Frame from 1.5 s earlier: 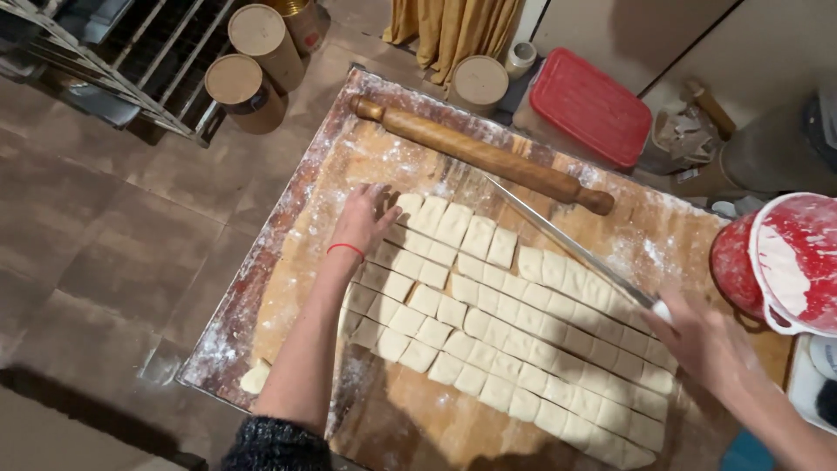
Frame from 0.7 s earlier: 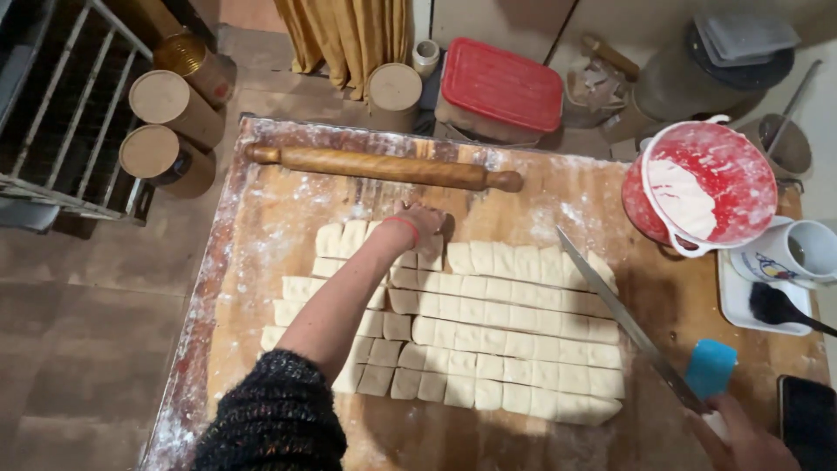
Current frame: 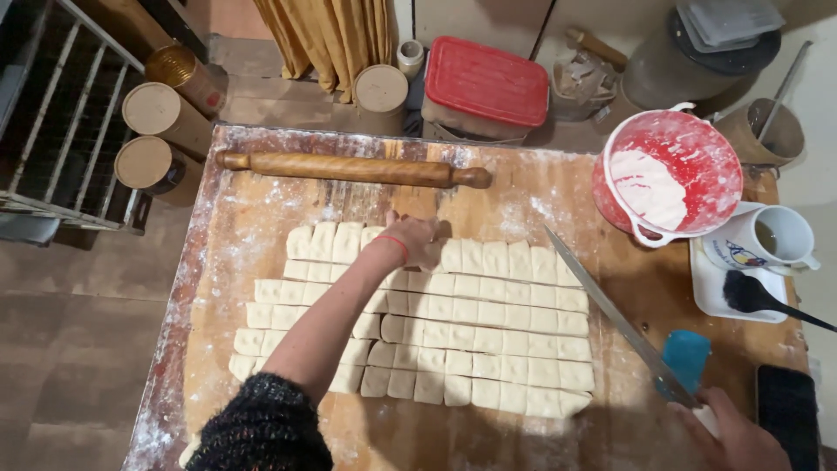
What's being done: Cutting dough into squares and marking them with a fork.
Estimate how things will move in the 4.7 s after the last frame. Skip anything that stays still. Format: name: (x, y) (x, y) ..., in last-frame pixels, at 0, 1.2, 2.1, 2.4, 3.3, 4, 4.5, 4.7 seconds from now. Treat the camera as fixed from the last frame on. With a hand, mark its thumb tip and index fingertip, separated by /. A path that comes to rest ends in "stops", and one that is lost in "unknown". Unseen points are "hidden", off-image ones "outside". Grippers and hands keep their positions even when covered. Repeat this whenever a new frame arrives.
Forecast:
long knife with white handle: (640, 345) (615, 320) (375, 236) (364, 239) (343, 247) (363, 243) (344, 238) (345, 239)
left hand: (435, 251)/(429, 228) (363, 249)/(356, 231) (277, 251)/(276, 235) (225, 233)/(222, 225) (266, 191)/(262, 191) (273, 196)/(267, 192) (286, 252)/(288, 228) (287, 253)/(288, 229)
right hand: (678, 412)/(697, 399) (664, 367)/(665, 347) (415, 262)/(436, 249) (390, 260)/(408, 244) (374, 258)/(382, 242) (391, 249)/(398, 232) (365, 243)/(374, 231) (358, 244)/(366, 232)

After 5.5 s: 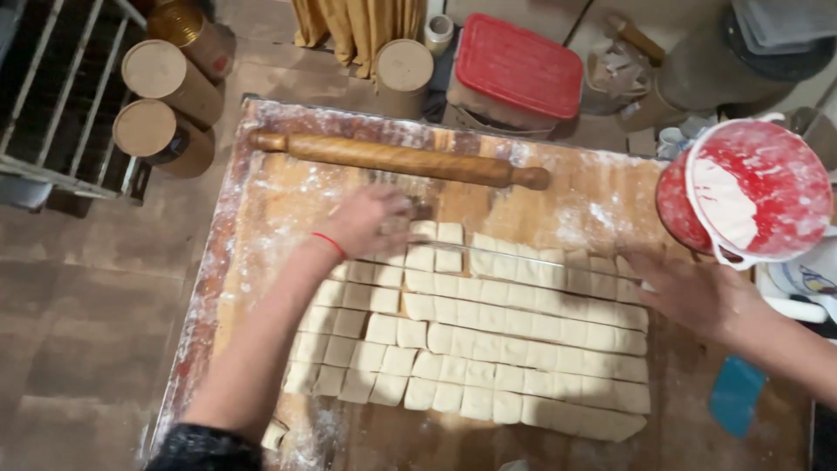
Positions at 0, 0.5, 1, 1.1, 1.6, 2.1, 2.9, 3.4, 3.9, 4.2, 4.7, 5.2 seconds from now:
long knife with white handle: (595, 272) (591, 280) (574, 273) (571, 272) (581, 265) (571, 272) (607, 276) (621, 281) (680, 291) (663, 284) (650, 279) (640, 277)
single dough square: (450, 233) (450, 233) (450, 233) (450, 233) (450, 233) (450, 233) (461, 231) stops
left hand: (411, 241)/(406, 217) (521, 223)/(516, 216) (519, 218)/(505, 211) (521, 217)/(504, 211) (594, 316)/(587, 289) (573, 331)/(561, 276) (591, 314)/(580, 276) (630, 265)/(608, 261) (636, 258)/(599, 265) (610, 265)/(592, 255) (582, 259)/(577, 248) (659, 345)/(644, 293)
right hand: (643, 288)/(634, 249) (639, 303)/(638, 274) (627, 292)/(633, 269) (625, 291)/(630, 267) (618, 278)/(621, 261) (627, 285)/(635, 266) (637, 291)/(643, 269) (648, 298)/(654, 276) (714, 308)/(726, 293) (698, 302)/(698, 278) (682, 294)/(684, 272) (679, 294)/(682, 274)

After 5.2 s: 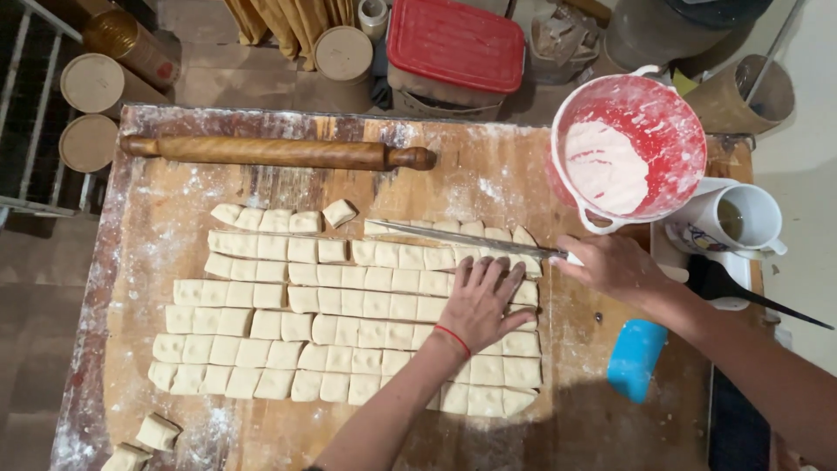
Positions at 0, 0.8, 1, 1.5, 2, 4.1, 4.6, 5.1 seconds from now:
long knife with white handle: (521, 249) (516, 247) (525, 241) (578, 345) (629, 416) hidden hidden hidden
long strip of cut dough squares: (451, 229) (455, 222) (463, 210) (458, 213) (458, 213) hidden hidden hidden
left hand: (533, 318)/(520, 265) (538, 326)/(520, 270) (538, 327)/(523, 272) (441, 380)/(442, 353) (389, 445)/(392, 419) unknown
right hand: (557, 263)/(562, 242) (548, 257)/(556, 238) (561, 259)/(573, 246) (607, 407)/(620, 386) outside/(631, 468) outside outside outside

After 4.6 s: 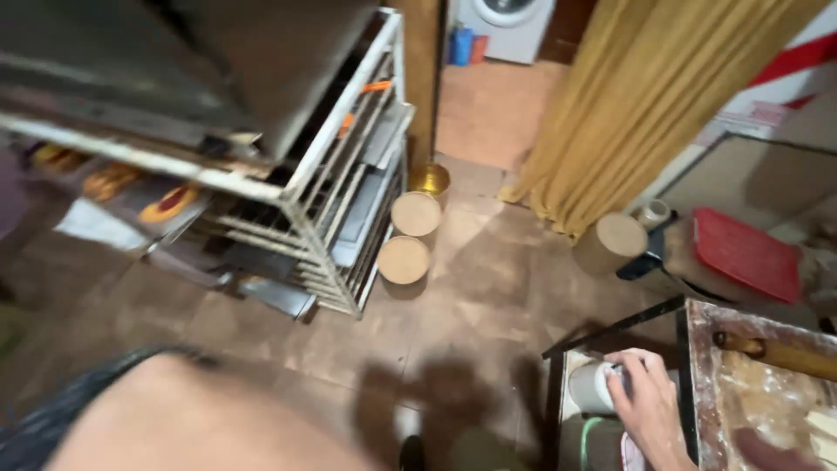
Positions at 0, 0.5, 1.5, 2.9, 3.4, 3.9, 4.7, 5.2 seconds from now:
fork with dark wooden handle: hidden hidden hidden hidden outside outside outside (611, 3)
right hand: (610, 375)/(612, 359) (664, 203)/(672, 193) (731, 50)/(736, 53) outside outside outside outside (617, 8)/(615, 16)

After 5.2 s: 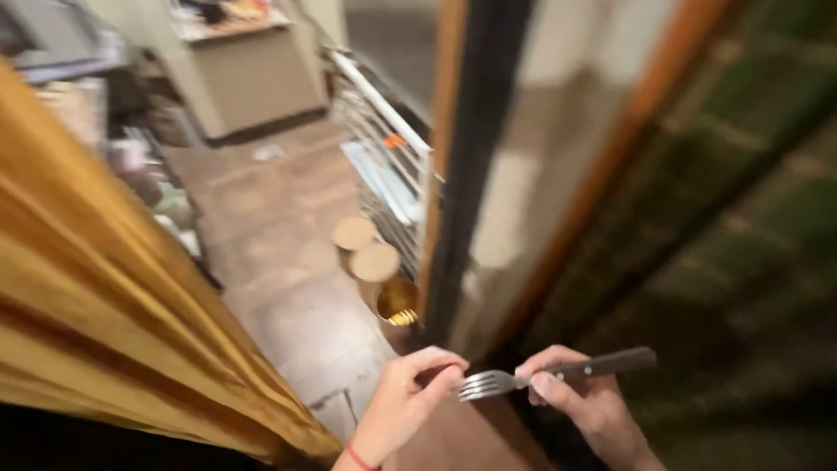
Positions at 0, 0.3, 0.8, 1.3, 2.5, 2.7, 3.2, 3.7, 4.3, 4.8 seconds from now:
fork with dark wooden handle: (556, 374) (468, 319) (327, 136) outside outside outside outside outside outside outside
left hand: (456, 370)/(462, 368) (347, 332)/(355, 327) (189, 148)/(194, 144) (4, 9)/(5, 5) outside outside outside outside outside outside
right hand: (537, 379)/(525, 376) (453, 325)/(445, 328) (318, 140)/(315, 143) outside/(214, 4) outside outside outside outside outside outside

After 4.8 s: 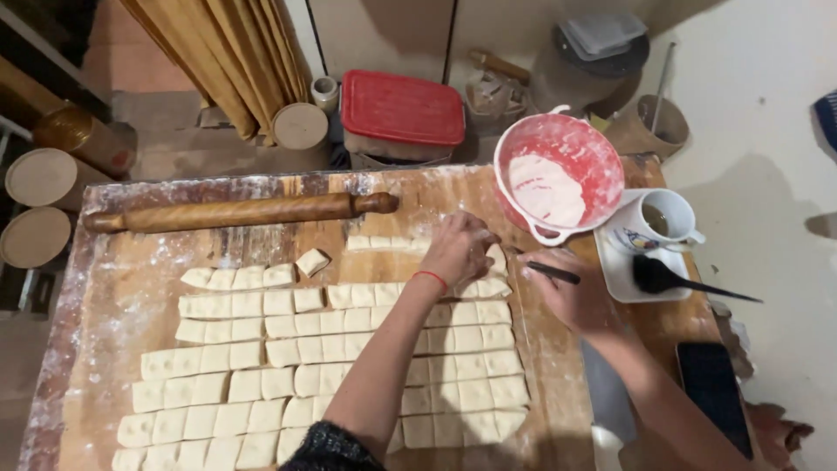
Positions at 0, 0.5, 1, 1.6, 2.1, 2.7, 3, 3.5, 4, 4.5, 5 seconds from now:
fork with dark wooden handle: (540, 267) (506, 270) (545, 289) (516, 316) (518, 342) (526, 379) (524, 386) (544, 430) (539, 453) outside outside
left hand: (489, 264)/(496, 242) (489, 269)/(490, 249) (490, 279)/(488, 253) (478, 299)/(494, 281) (488, 324)/(494, 304) (489, 351)/(494, 327) (486, 355)/(493, 337) (491, 388)/(500, 370) (504, 421)/(514, 398) (511, 451)/(516, 425) (489, 459)/(494, 428)
right hand: (530, 270)/(527, 258) (504, 270)/(499, 261) (527, 290)/(521, 276) (512, 321)/(503, 307) (516, 348)/(504, 329) (522, 376)/(512, 363) (521, 386)/(510, 374) (534, 422)/(521, 409) (542, 461)/(527, 440) outside outside

